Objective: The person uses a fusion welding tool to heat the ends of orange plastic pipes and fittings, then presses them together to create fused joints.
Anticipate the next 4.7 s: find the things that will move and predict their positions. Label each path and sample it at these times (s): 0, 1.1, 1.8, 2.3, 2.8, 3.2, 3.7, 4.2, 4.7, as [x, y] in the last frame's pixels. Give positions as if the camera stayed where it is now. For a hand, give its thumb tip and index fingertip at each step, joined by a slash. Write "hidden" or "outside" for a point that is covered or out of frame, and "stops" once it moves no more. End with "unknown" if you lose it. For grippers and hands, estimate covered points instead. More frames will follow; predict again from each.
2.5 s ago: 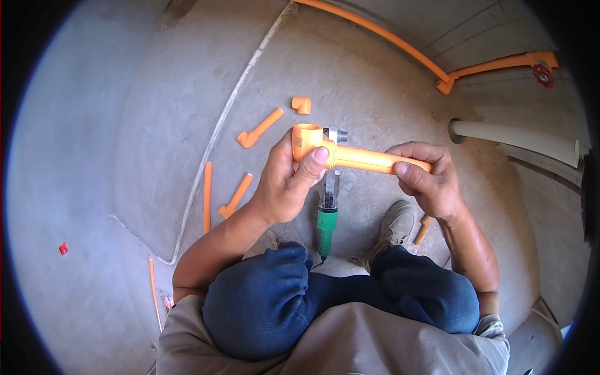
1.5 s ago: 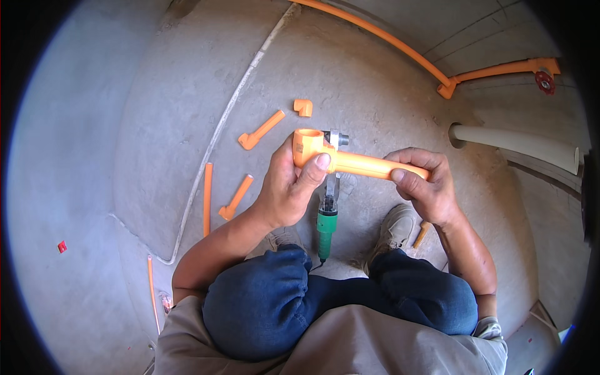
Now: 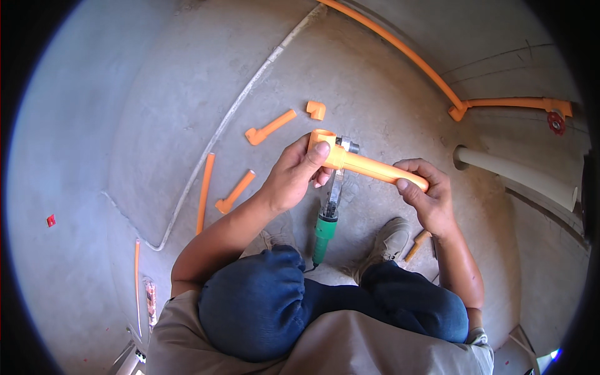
orange pipe with elbow fitting: [364, 165] [235, 214] [238, 208] stops
longer orange pipe with elbow fitting: [235, 192] [235, 192] [232, 192] [334, 142] [408, 150] [397, 141] [374, 150] [377, 180] [377, 190]
shorter orange pipe with elbow fitting: [270, 128] [270, 128] [270, 128] [270, 128] [271, 129] [276, 132] [286, 163] [303, 190] [304, 201]
left hand: [325, 143]/[338, 149] [228, 217]/[233, 217] [219, 192]/[217, 199] [327, 200]/[320, 177] [260, 131]/[241, 123] [266, 137]/[254, 136] [284, 117]/[285, 117] [320, 156]/[336, 151] [329, 179]/[334, 172]
right hand: [397, 178]/[395, 168] [354, 240]/[342, 214] [356, 240]/[346, 215] [336, 199]/[337, 166] [382, 180]/[389, 173] [384, 172]/[390, 160] [392, 176]/[398, 147] [401, 201]/[398, 175] [406, 210]/[411, 172]

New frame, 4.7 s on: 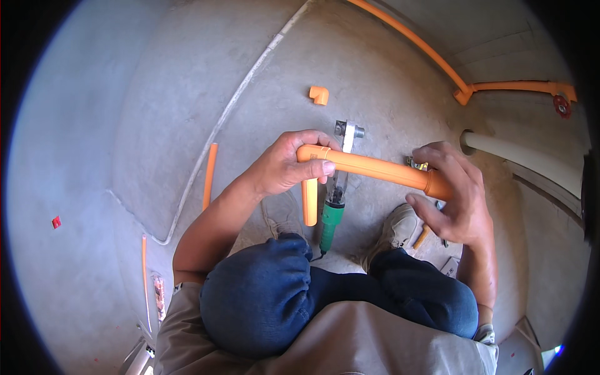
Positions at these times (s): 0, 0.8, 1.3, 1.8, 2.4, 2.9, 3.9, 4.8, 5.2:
longer orange pipe with elbow fitting: [384, 171] [349, 186] [346, 193] [353, 219] [366, 240] [373, 242] [337, 130] [289, 142] [294, 136]
shorter orange pipe with elbow fitting: [309, 186] [288, 171] [274, 162] [298, 172] [322, 173] [352, 169] [391, 109] [410, 173] [377, 169]
left hand: [334, 161]/[339, 155] [297, 169]/[306, 149] [294, 179]/[302, 164] [310, 200]/[320, 182] [341, 204]/[346, 183] [360, 141]/[366, 143] [383, 138]/[370, 128] [303, 150]/[299, 144] [301, 139]/[295, 135]
right hand: [414, 192]/[418, 152] [387, 236]/[376, 188] [390, 199]/[376, 180] [367, 231]/[355, 220] [340, 199]/[338, 218] [357, 173]/[342, 202] [362, 162]/[372, 138] [397, 145]/[394, 151] [375, 136]/[368, 147]

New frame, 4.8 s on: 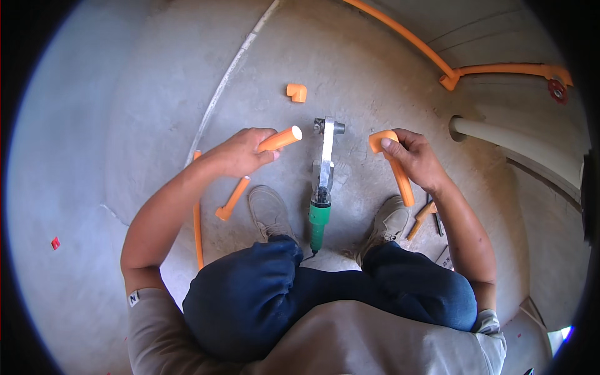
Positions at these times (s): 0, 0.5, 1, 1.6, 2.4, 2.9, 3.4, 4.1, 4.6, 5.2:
shorter orange pipe with elbow fitting: [396, 167] [362, 164] [356, 162] [355, 162] [354, 163] stops
left hand: [282, 152]/[279, 145] [282, 138]/[275, 135] [290, 140]/[291, 130] [295, 139]/[286, 137] [293, 140]/[288, 138] [294, 140]/[288, 137] [296, 142]/[288, 138] [296, 137]/[294, 136] stops
right hand: [380, 139]/[379, 144] [357, 130]/[352, 142] [353, 132]/[347, 144] [348, 134]/[346, 144] [348, 136]/[347, 147] [346, 137]/[346, 147] [346, 138]/[348, 147] [346, 137]/[347, 145] [342, 139]/[342, 145] [341, 139]/[342, 144]

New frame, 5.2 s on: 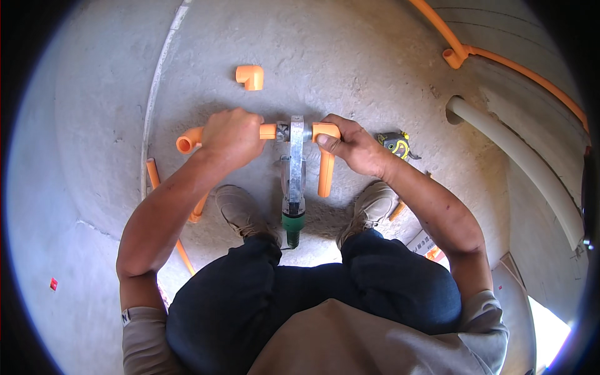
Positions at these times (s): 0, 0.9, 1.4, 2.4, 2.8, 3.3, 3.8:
right hand: [314, 135]/[315, 135] [316, 131]/[316, 140] [314, 133]/[314, 136] [321, 135]/[321, 139] [320, 135]/[326, 136] stops

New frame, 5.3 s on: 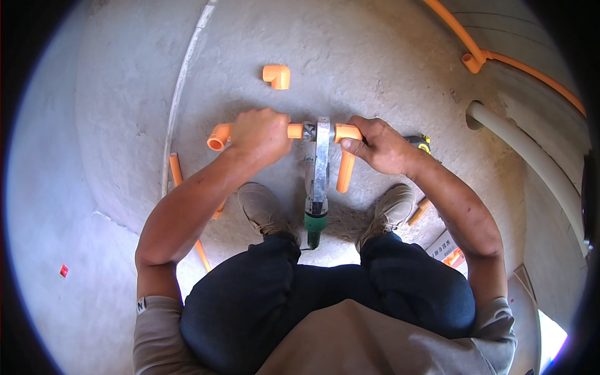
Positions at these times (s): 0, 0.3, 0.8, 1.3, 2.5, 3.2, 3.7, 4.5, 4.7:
right hand: [341, 140]/[348, 135] [339, 139]/[346, 139] [338, 138]/[342, 142] [340, 143]/[348, 137] [344, 137]/[348, 137] [342, 136]/[347, 136] [339, 136]/[345, 135] [339, 147]/[337, 127] [339, 144]/[338, 127]

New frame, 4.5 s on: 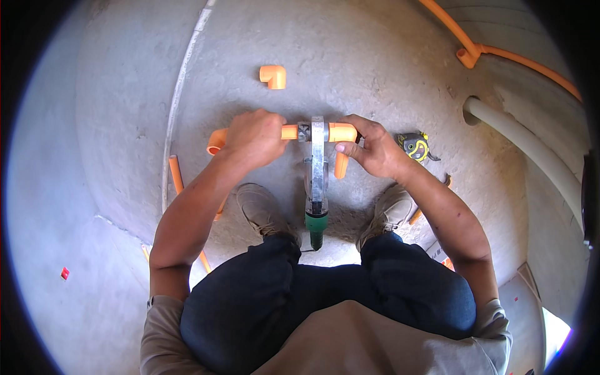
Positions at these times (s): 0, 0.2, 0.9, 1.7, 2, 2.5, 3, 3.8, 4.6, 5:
shorter orange pipe with elbow fitting: [342, 150] [342, 150] [344, 149] [344, 150] [344, 150] [344, 150] [344, 150] [343, 151] [346, 168] [342, 162]
left hand: [281, 134]/[274, 133] [279, 135]/[273, 133] [283, 136]/[276, 135] [280, 137]/[275, 135] [280, 138]/[274, 135] [282, 136]/[275, 134] [283, 137]/[275, 134] [280, 140]/[271, 137] [270, 136]/[265, 130] [279, 151]/[263, 145]
right hand: [335, 145]/[333, 125] [335, 142]/[334, 125] [341, 139]/[341, 123] [340, 139]/[341, 125] [340, 140]/[341, 125] [339, 140]/[340, 124] [337, 141]/[339, 123] [337, 138]/[338, 128] [332, 124]/[330, 138] [327, 134]/[332, 135]

